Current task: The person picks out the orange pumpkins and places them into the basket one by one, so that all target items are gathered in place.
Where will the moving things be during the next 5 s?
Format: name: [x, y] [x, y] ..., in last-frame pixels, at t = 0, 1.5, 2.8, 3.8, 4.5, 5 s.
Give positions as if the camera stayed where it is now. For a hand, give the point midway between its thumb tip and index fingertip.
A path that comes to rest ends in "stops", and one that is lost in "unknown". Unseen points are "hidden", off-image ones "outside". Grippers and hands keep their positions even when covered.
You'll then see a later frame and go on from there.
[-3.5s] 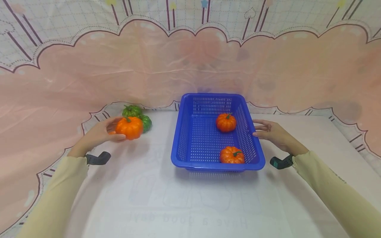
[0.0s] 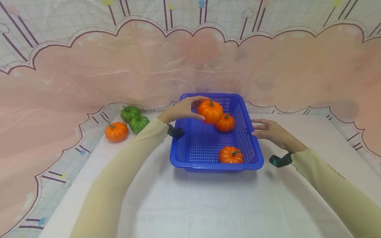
orange pumpkin: [210, 112] [228, 125] [228, 133] stops
left hand: [204, 109] [222, 122] [223, 130] stops

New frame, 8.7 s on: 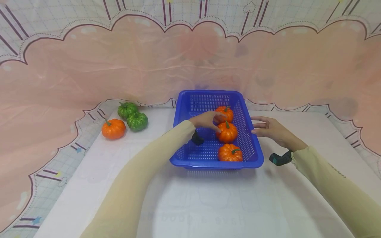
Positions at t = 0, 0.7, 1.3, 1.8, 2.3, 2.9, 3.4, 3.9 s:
left hand: [220, 125] [222, 116] [219, 105] [216, 100] [211, 93] [194, 89] [170, 85] [146, 88]

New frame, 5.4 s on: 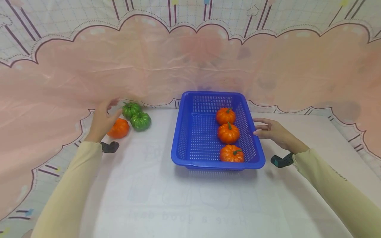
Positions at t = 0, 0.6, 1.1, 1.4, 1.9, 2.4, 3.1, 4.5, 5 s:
left hand: [117, 103] [114, 111] [111, 114] [111, 116] [110, 118] [110, 121] [111, 122] unknown

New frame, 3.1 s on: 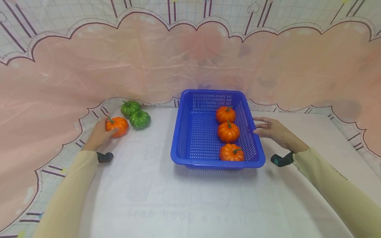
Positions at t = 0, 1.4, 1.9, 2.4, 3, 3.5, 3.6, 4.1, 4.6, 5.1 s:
orange pumpkin: [117, 127] hidden hidden hidden [115, 125] [115, 121] [116, 120] [121, 117] [129, 112] [140, 111]

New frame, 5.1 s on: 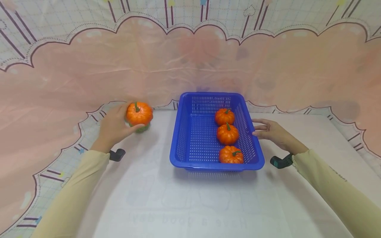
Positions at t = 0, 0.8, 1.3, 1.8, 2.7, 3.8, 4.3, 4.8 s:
orange pumpkin: [139, 114] [161, 109] [177, 108] [186, 111] [201, 125] [209, 137] [208, 139] [206, 137]
left hand: [135, 114] [157, 108] [174, 108] [182, 110] [198, 125] [207, 135] [206, 138] [203, 135]

